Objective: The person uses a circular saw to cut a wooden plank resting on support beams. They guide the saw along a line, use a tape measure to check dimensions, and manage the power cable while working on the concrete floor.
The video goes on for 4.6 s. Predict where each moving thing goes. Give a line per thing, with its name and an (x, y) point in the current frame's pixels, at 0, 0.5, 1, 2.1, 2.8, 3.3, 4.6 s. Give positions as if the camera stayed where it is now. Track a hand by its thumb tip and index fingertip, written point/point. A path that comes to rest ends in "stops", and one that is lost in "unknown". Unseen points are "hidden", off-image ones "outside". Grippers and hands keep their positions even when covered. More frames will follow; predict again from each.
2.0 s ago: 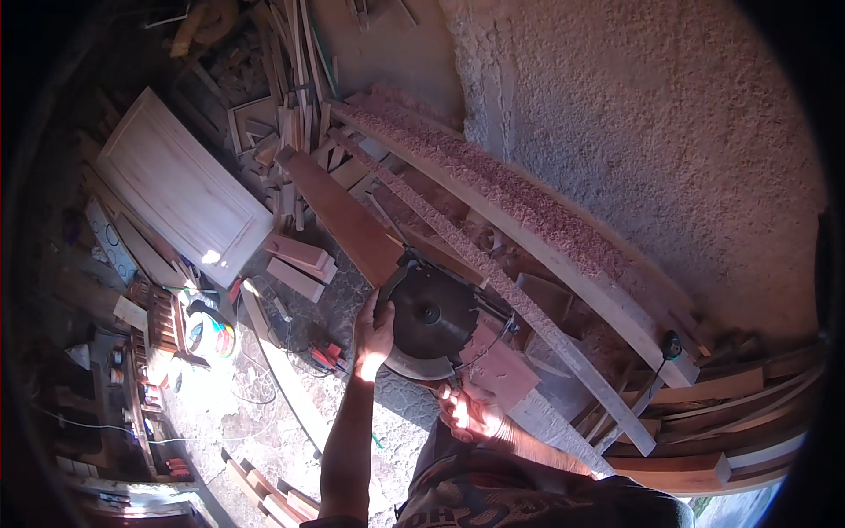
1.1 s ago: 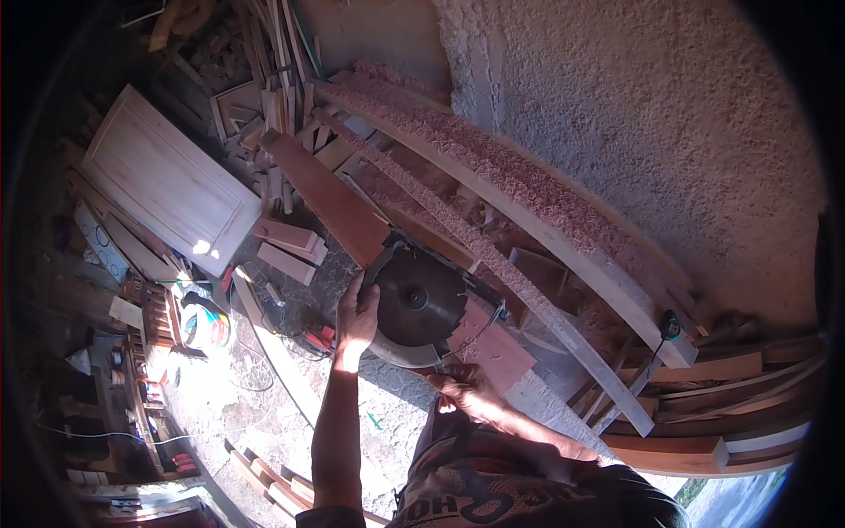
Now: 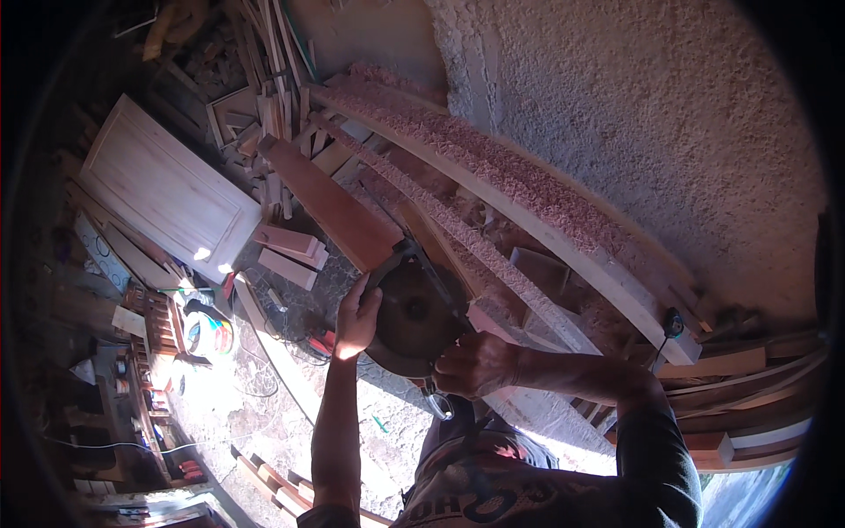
left hand: (377, 291)/(374, 270) (378, 291)/(372, 271) (378, 289)/(374, 270) (370, 303)/(362, 287) (366, 305)/(358, 290) (365, 303)/(355, 290) (378, 298)/(368, 286)
right hand: (452, 382)/(450, 376) (444, 380)/(449, 375) (448, 382)/(450, 374) (461, 385)/(463, 371) (449, 374)/(459, 364) (451, 381)/(465, 368) (411, 392)/(400, 364)

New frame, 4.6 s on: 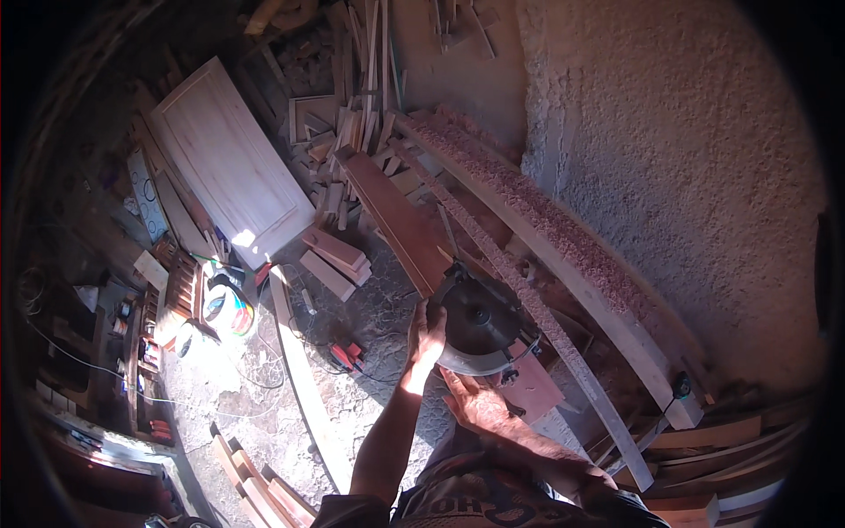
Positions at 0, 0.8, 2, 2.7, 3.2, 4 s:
circular saw: (477, 327) (538, 325) (618, 433) (599, 436) (580, 447) (559, 462)
left hand: (437, 311)/(428, 300) (530, 299)/(521, 287) unknown
right hand: (448, 400)/(446, 371) (484, 388)/(487, 349) (606, 472)/(614, 444) (599, 483)/(603, 461) (581, 493)/(589, 458) (568, 506)/(567, 477)

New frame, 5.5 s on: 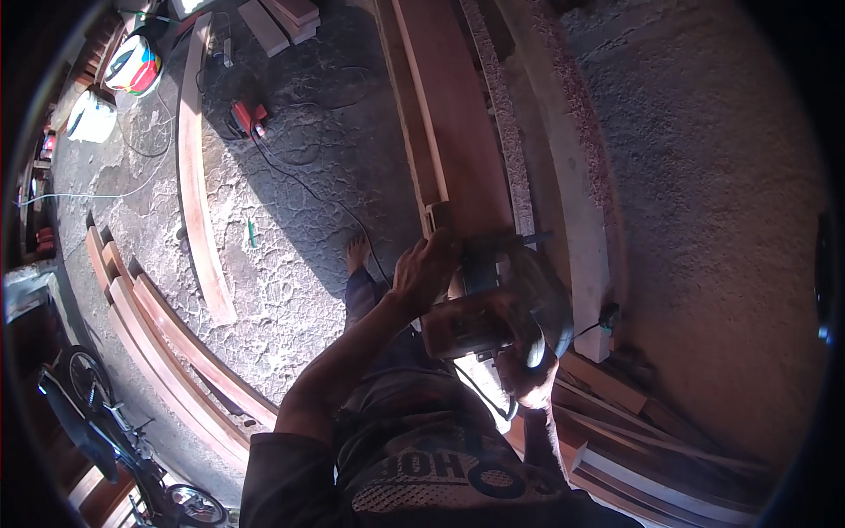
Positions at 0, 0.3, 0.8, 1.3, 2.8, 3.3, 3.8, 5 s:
left hand: (456, 266)/(458, 249) (457, 258)/(460, 244) (459, 258)/(461, 245) (463, 256)/(462, 246) (467, 256)/(464, 237) (472, 259)/(471, 238) (473, 255)/(479, 245) (475, 256)/(468, 237)
right hand: (503, 357)/(513, 326) (511, 352)/(520, 322) (516, 351)/(527, 327) (516, 353)/(525, 329) (517, 352)/(521, 331) (504, 347)/(517, 314) (505, 345)/(514, 325) (494, 349)/(502, 314)

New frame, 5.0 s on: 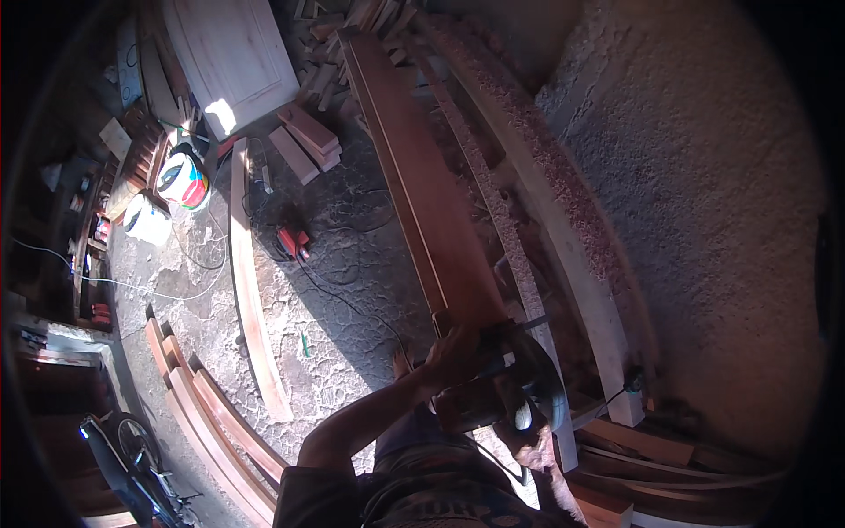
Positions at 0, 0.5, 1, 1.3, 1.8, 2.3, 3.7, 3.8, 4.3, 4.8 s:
left hand: (482, 353)/(475, 338) (476, 353)/(481, 338) (480, 348)/(488, 344) (458, 336)/(482, 321) (443, 314)/(461, 289) (462, 306)/(467, 288) (445, 311)/(454, 291) (442, 322)/(456, 294) (441, 329)/(469, 289) (456, 318)/(469, 292)
right hand: (501, 429)/(506, 399) (498, 427)/(507, 400) (496, 424)/(506, 391) (498, 425)/(512, 394) (499, 416)/(510, 406) (511, 421)/(516, 392) (504, 428)/(511, 413) (507, 430)/(513, 412) (515, 426)/(518, 402) (518, 421)/(522, 396)

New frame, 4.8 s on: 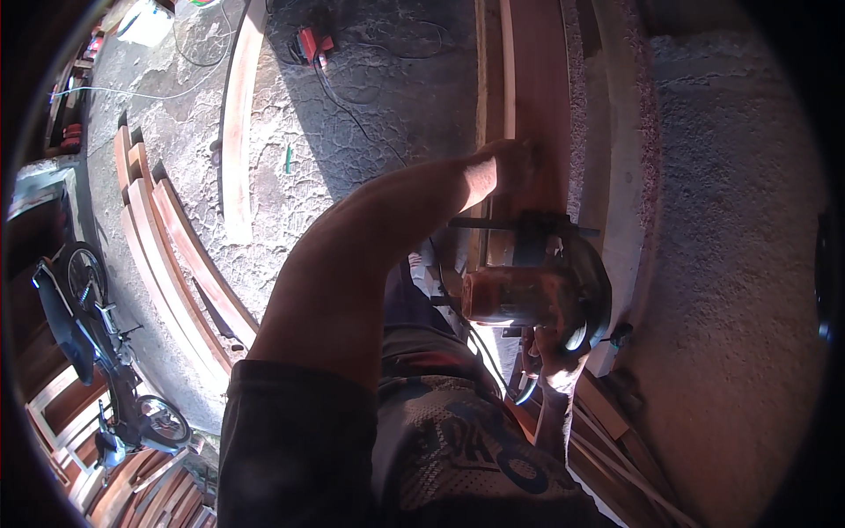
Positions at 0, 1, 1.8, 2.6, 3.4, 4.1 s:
circular saw: (541, 284) (544, 284) (538, 289) (540, 282) (538, 268) (544, 238)
left hand: (496, 180)/(522, 160) (471, 186)/(519, 154) (468, 197)/(519, 157) (473, 187)/(517, 162) (478, 171)/(523, 141) (489, 136)/(516, 121)
right hand: (541, 331)/(556, 304) (530, 326)/(539, 315) (528, 336)/(539, 324) (532, 333)/(540, 321) (527, 308)/(535, 297) (522, 281)/(541, 252)

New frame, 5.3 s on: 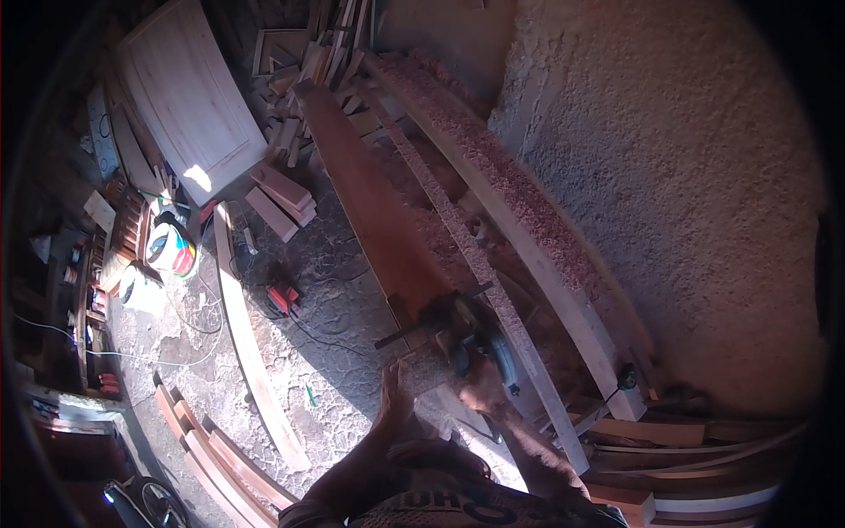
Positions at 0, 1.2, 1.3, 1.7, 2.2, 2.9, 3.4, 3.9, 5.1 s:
circular saw: (456, 350) (442, 307) (440, 303) (433, 299) (430, 297) (412, 298) (420, 296) stops
green and black tape measure: (629, 378) (629, 378) (629, 378) (629, 378) (629, 378) (625, 373) (609, 376) (543, 391) (512, 368)
left hand: (412, 376)/(400, 359) (369, 311)/(367, 310) (367, 310)/(365, 305) (360, 297)/(364, 299) (354, 293)/(366, 298) (352, 296)/(366, 295) (360, 300)/(367, 297) (404, 380)/(407, 378) (440, 391)/(438, 394)
right hand: (450, 375)/(453, 344) (409, 320)/(412, 289) (407, 315)/(409, 285) (397, 308)/(397, 283) (395, 302)/(403, 284) (619, 365)/(637, 366) (614, 361)/(614, 360) (530, 396)/(537, 380) (518, 370)/(509, 361)

